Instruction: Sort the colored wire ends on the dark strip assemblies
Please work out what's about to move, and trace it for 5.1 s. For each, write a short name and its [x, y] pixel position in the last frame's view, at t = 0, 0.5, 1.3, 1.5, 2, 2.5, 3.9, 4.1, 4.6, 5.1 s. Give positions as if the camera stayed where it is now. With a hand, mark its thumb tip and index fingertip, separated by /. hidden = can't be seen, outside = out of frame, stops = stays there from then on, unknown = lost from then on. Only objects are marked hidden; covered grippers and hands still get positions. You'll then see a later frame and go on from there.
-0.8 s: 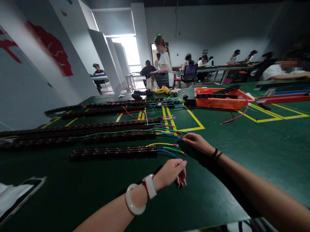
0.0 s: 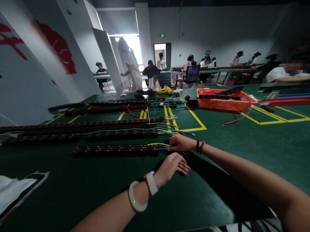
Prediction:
left hand: [183, 154]/[185, 161] [170, 147]/[172, 147] [169, 145]/[174, 148] [169, 144]/[175, 149] [169, 144]/[174, 148] [167, 145]/[175, 148] [168, 144]/[176, 149] stops
right hand: [168, 151]/[175, 151] [170, 150]/[170, 150] [178, 159]/[177, 152] [180, 162]/[179, 157] [178, 156]/[178, 153] [178, 143]/[179, 142] [182, 147]/[187, 148] [181, 148]/[186, 150] [180, 148]/[184, 150] [180, 162]/[185, 160]

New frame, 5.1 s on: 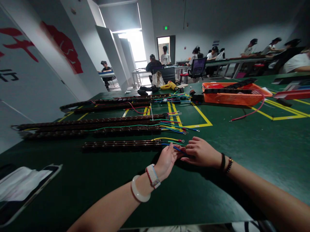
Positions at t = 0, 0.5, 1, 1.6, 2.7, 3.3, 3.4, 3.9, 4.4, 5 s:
left hand: [173, 142]/[179, 146] [187, 151]/[189, 161] [192, 154]/[191, 164] [193, 155]/[192, 166] [173, 144]/[176, 143] stops
right hand: [183, 158]/[188, 157] [184, 149]/[190, 153] [185, 146]/[192, 152] [178, 142]/[177, 138] [174, 146]/[174, 147] [178, 154]/[175, 145] [180, 155]/[180, 148] [182, 147]/[184, 146] [179, 139]/[183, 140] [183, 153]/[190, 153]

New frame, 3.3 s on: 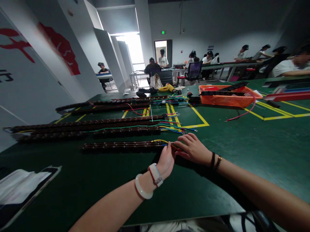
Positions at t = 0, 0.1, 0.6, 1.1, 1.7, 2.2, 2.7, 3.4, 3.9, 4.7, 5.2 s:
left hand: [171, 142]/[175, 143] [171, 141]/[175, 143] [172, 141]/[176, 142] [171, 142]/[176, 144] [172, 142]/[177, 143] [172, 141]/[178, 144] [172, 142]/[177, 146] [173, 142]/[177, 146] [181, 145]/[185, 155] [186, 147]/[188, 159] [186, 152]/[188, 162]
right hand: [178, 152]/[174, 144] [180, 153]/[180, 146] [181, 146]/[183, 145] [179, 138]/[181, 139] [182, 151]/[189, 151] [183, 143]/[188, 144] [180, 141]/[184, 141] [181, 151]/[190, 155] [183, 147]/[189, 152] [180, 141]/[187, 145] [157, 150]/[159, 139]

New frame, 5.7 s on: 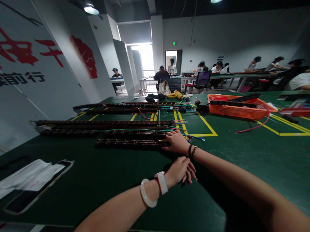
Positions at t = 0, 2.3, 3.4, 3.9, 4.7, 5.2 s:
short dark strip assembly with colored wires: [132, 144] [132, 138] [134, 137] [132, 133] stops
long dark strip assembly with colored wires: [107, 123] [109, 123] [113, 122] [115, 120] [123, 109] [119, 111]
left hand: [191, 158]/[193, 168] [122, 136]/[115, 134] [124, 134]/[118, 132] [120, 127]/[116, 128] [121, 117]/[118, 117] [107, 113]/[118, 107]
right hand: [163, 149]/[167, 142] [165, 121]/[166, 119] [174, 116]/[175, 114] [173, 119]/[177, 121] [169, 93]/[175, 91] [167, 105]/[172, 103]

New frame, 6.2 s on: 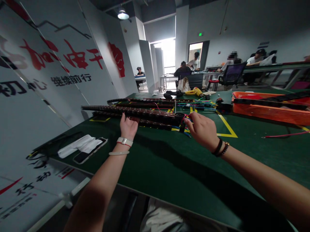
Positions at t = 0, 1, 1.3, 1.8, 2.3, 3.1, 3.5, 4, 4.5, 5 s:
long dark strip assembly with colored wires: [130, 113] [131, 128] [131, 128] [130, 128] [129, 129] [131, 128] stops
left hand: [125, 113]/[129, 112] [156, 143]/[156, 138] [190, 159]/[189, 153] [191, 161]/[196, 158] [215, 176]/[212, 178] [207, 149]/[215, 154] [200, 144]/[205, 147] [199, 146]/[201, 146] [199, 144]/[205, 146] [198, 144]/[206, 146]
right hand: [185, 120]/[189, 121] [190, 148]/[193, 145] [197, 149]/[196, 148] [197, 151]/[196, 148] [197, 152]/[198, 150] [200, 150]/[198, 149] [198, 148]/[202, 149] [200, 150]/[197, 150] [207, 151]/[209, 151] [203, 144]/[206, 143]

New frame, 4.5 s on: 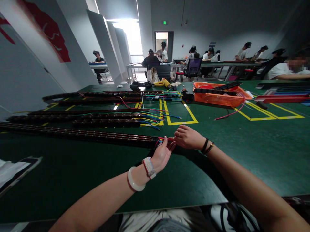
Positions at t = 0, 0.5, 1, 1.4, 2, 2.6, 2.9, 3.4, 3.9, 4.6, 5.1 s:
left hand: [167, 137]/[172, 139] [166, 137]/[173, 138] [167, 138]/[174, 138] [167, 138]/[173, 138] [168, 139]/[175, 141] [167, 138]/[175, 139] [169, 140]/[177, 143] [179, 146]/[180, 149] [185, 151]/[185, 155] [167, 138]/[171, 139] [166, 137]/[172, 139]
right hand: [175, 142]/[177, 142] [172, 135]/[174, 134] [177, 131]/[177, 133] [175, 140]/[181, 142] [171, 135]/[176, 137] [176, 142]/[183, 149] [174, 141]/[181, 147] [174, 138]/[183, 141] [167, 145]/[169, 140] [169, 141]/[171, 143] [172, 145]/[171, 140]

